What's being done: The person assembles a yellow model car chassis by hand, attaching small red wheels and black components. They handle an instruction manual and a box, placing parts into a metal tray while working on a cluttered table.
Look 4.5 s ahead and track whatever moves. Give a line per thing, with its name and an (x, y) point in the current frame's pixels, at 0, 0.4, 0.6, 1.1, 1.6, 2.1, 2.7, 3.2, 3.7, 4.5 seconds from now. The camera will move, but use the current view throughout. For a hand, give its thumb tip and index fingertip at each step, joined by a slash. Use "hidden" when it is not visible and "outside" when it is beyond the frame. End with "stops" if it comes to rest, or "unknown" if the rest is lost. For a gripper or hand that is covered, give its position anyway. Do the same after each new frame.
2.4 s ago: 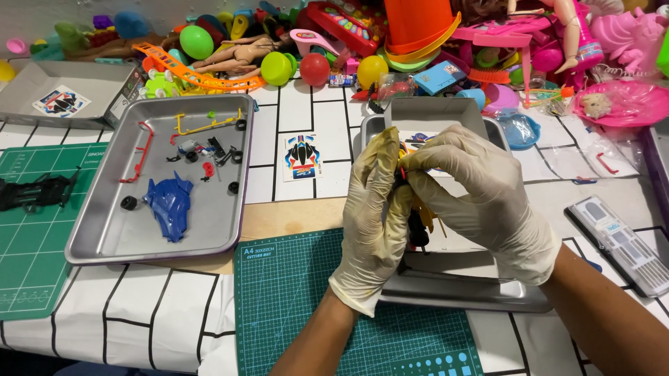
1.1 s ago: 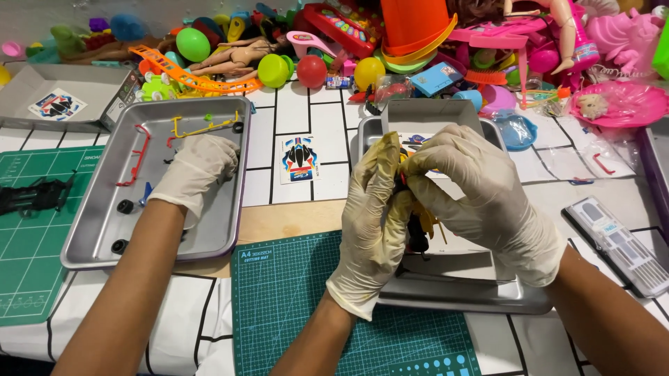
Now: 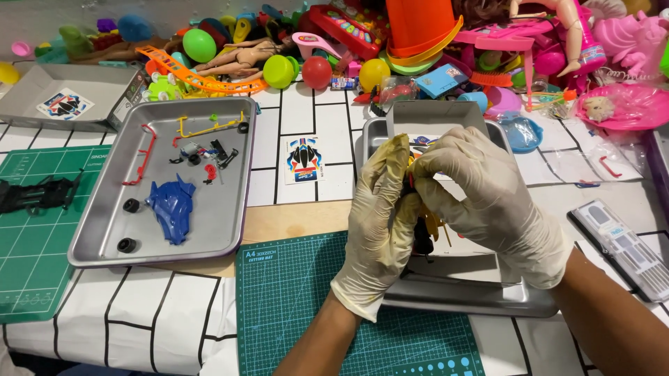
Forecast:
yellow and black model car: (423, 212) (424, 211) (424, 212) (426, 212) (429, 213) (410, 197) (388, 198) (364, 190) (366, 193) (402, 181)
small red roller wheel: (462, 235) (462, 235) (462, 235) (462, 235) (462, 235) (462, 235) (444, 219) (433, 209) (428, 221) hidden
left hand: (412, 196)/(402, 151) (410, 194)/(398, 150) (410, 197)/(402, 153) (412, 195)/(400, 154) (417, 196)/(408, 154) (368, 179)/(355, 139) (317, 156)/(339, 160) (295, 169)/(314, 167) (294, 169)/(317, 172) (372, 163)/(356, 156)
right hand: (419, 171)/(422, 170) (420, 169)/(416, 166) (420, 173)/(416, 166) (424, 173)/(419, 169) (424, 173)/(427, 175) (442, 162)/(442, 153) (464, 236)/(465, 216) (432, 213)/(424, 199) (427, 226)/(420, 214) (467, 185)/(459, 175)

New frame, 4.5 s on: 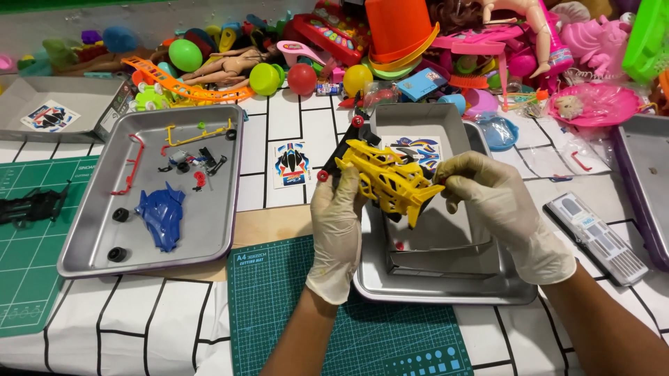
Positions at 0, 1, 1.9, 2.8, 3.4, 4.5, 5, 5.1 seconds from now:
yellow and black model car: (385, 180) (461, 241) (408, 215) (375, 200) (388, 204) (384, 193) (373, 190) (372, 189)
small red roller wheel: hidden (448, 175) (384, 147) (330, 153) (349, 148) (354, 150) (356, 155) (356, 155)
left hand: (355, 164)/(341, 158) (434, 222)/(439, 189) (400, 189)/(374, 143) (360, 190)/(317, 146) (372, 188)/(337, 148) (393, 193)/(351, 140) (398, 190)/(352, 150) (397, 187)/(352, 150)
right hand: (446, 181)/(439, 172) (452, 172)/(436, 170) (464, 195)/(451, 188) (434, 227)/(427, 239) (423, 234)/(436, 234) (381, 142)/(374, 141) stops

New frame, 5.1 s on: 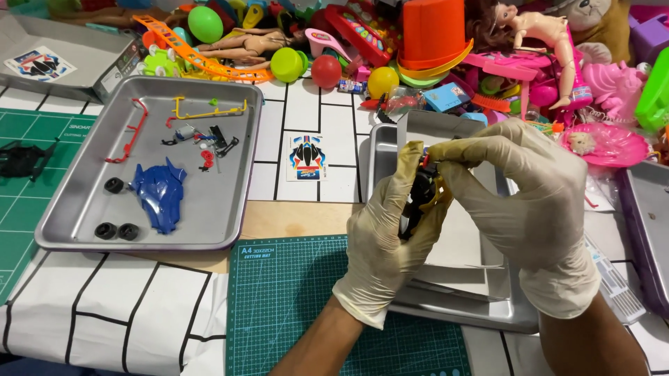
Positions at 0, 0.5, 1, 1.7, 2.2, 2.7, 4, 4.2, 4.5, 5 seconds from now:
small red roller wheel: (425, 160) (431, 163) (438, 166) (430, 164) stops
left hand: (445, 200)/(411, 153) (441, 202)/(414, 160) (443, 201)/(422, 165) (434, 194)/(413, 162) (438, 196)/(410, 160) (438, 199)/(409, 164) (435, 196)/(412, 164) (439, 195)/(418, 163) (439, 199)/(410, 163) (430, 199)/(415, 168)

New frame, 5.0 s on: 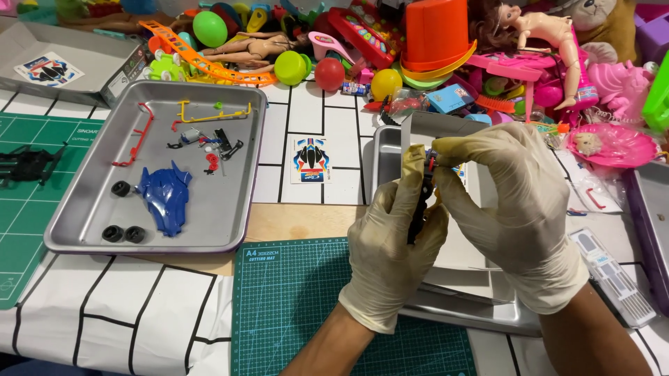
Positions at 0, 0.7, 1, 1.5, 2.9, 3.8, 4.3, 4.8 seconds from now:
yellow and black model car: (423, 202) (432, 205) (408, 190) (371, 179) (394, 198) (423, 220) stops
small red roller wheel: (432, 164) (442, 173) (361, 142) (315, 134) (347, 146) (379, 173) stops
left hand: (430, 201)/(413, 170) (442, 195)/(428, 170) (400, 182)/(351, 138) (354, 170)/(324, 147) (393, 184)/(371, 158) (398, 174)/(404, 177) (400, 178)/(403, 179) (406, 182)/(403, 179)
right hand: (442, 152)/(454, 150) (454, 171)/(457, 144) (475, 162)/(496, 134) (442, 247)/(425, 240) (422, 239)/(415, 228) (451, 159)/(449, 141) stops

